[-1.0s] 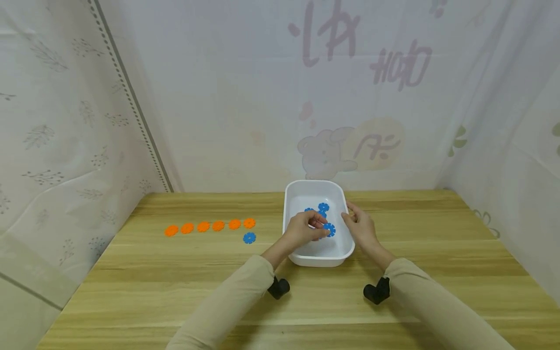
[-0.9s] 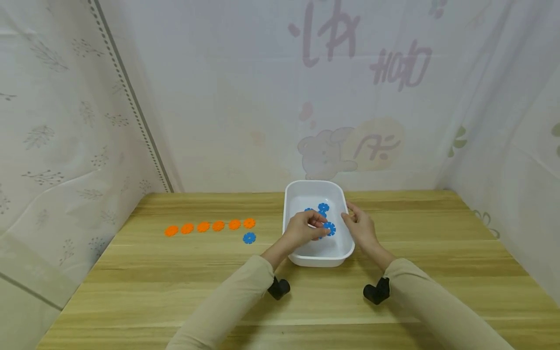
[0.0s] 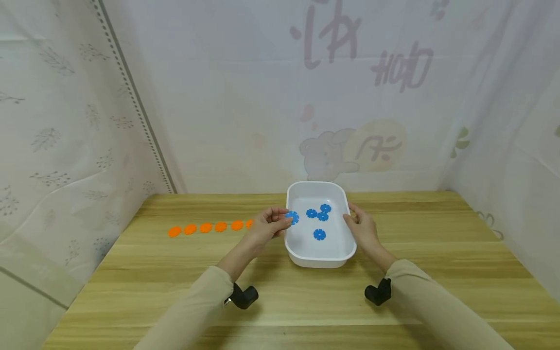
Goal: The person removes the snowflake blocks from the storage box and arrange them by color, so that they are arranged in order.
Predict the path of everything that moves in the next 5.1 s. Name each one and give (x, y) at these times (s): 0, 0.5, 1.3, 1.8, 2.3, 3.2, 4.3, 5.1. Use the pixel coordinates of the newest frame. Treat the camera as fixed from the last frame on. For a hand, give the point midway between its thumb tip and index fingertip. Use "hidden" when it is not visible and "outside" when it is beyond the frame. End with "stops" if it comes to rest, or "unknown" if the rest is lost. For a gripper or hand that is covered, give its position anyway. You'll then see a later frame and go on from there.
blue snowflake block: (292, 218) (249, 229) (236, 239) stops
left hand: (284, 217) (241, 227) (226, 239) (225, 240) (225, 239) (304, 221) (314, 234) (314, 238)

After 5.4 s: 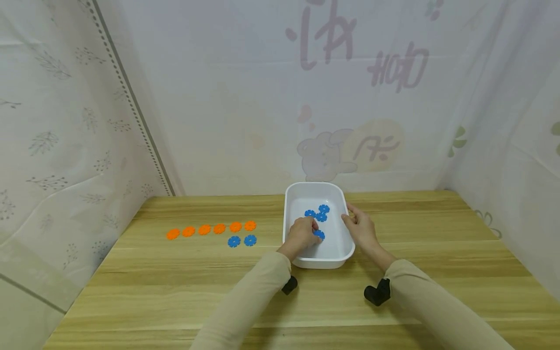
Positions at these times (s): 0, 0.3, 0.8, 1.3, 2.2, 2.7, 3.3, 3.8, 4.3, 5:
blue snowflake block: (318, 235) (320, 235) (321, 231) (324, 221) (314, 214) (293, 215) (260, 226) (230, 234) (220, 239) (218, 241)
left hand: (313, 238) (313, 237) (316, 233) (318, 223) (308, 214) (286, 215) (252, 227) (222, 233) (212, 238) (209, 243)

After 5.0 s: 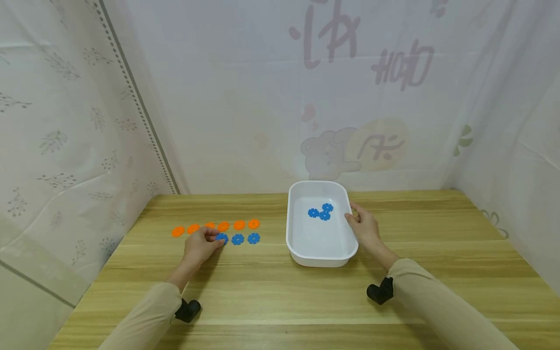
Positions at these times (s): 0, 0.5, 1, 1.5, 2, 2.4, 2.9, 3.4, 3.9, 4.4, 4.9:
left hand: (213, 240) (211, 241) (211, 241) (211, 238) (247, 221) (284, 211) (308, 206) (308, 205) (307, 209) (306, 212) (306, 214)

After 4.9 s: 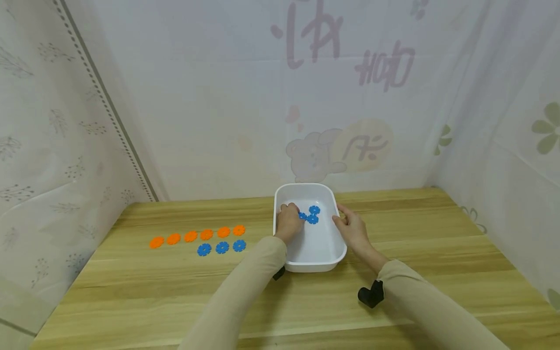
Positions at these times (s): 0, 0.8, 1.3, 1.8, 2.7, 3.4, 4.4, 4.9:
blue snowflake block: (302, 217) (301, 217) (301, 217) (301, 216) (306, 208) (291, 211) (266, 221) (245, 230)
left hand: (293, 218) (292, 219) (294, 218) (293, 217) (300, 208) (285, 211) (259, 220) (236, 230)

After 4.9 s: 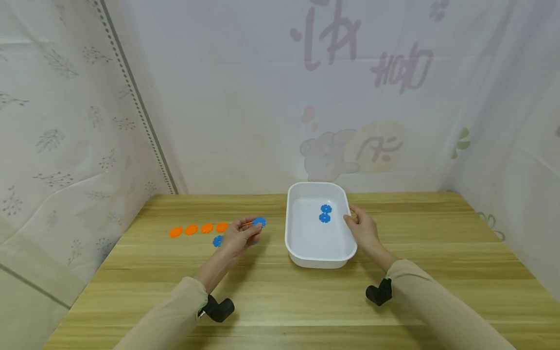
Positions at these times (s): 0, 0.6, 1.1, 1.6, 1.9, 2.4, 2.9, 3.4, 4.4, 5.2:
blue snowflake block: (259, 223) (220, 235) (206, 239) (203, 241) stops
left hand: (250, 223) (211, 233) (197, 238) (194, 243) (193, 243) (192, 243) (192, 243) (214, 226) (305, 206) (318, 211)

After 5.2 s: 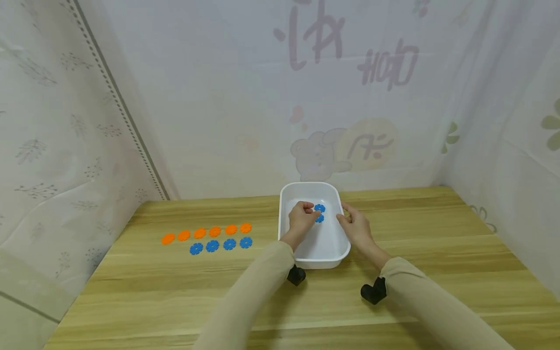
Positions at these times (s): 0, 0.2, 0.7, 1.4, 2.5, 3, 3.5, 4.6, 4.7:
blue snowflake block: (318, 218) (318, 218) (318, 218) (318, 217) (318, 218) (321, 212) (313, 211) (262, 216) (258, 217)
left hand: (310, 211) (310, 211) (310, 214) (310, 217) (311, 219) (314, 213) (308, 210) (253, 216) (249, 217)

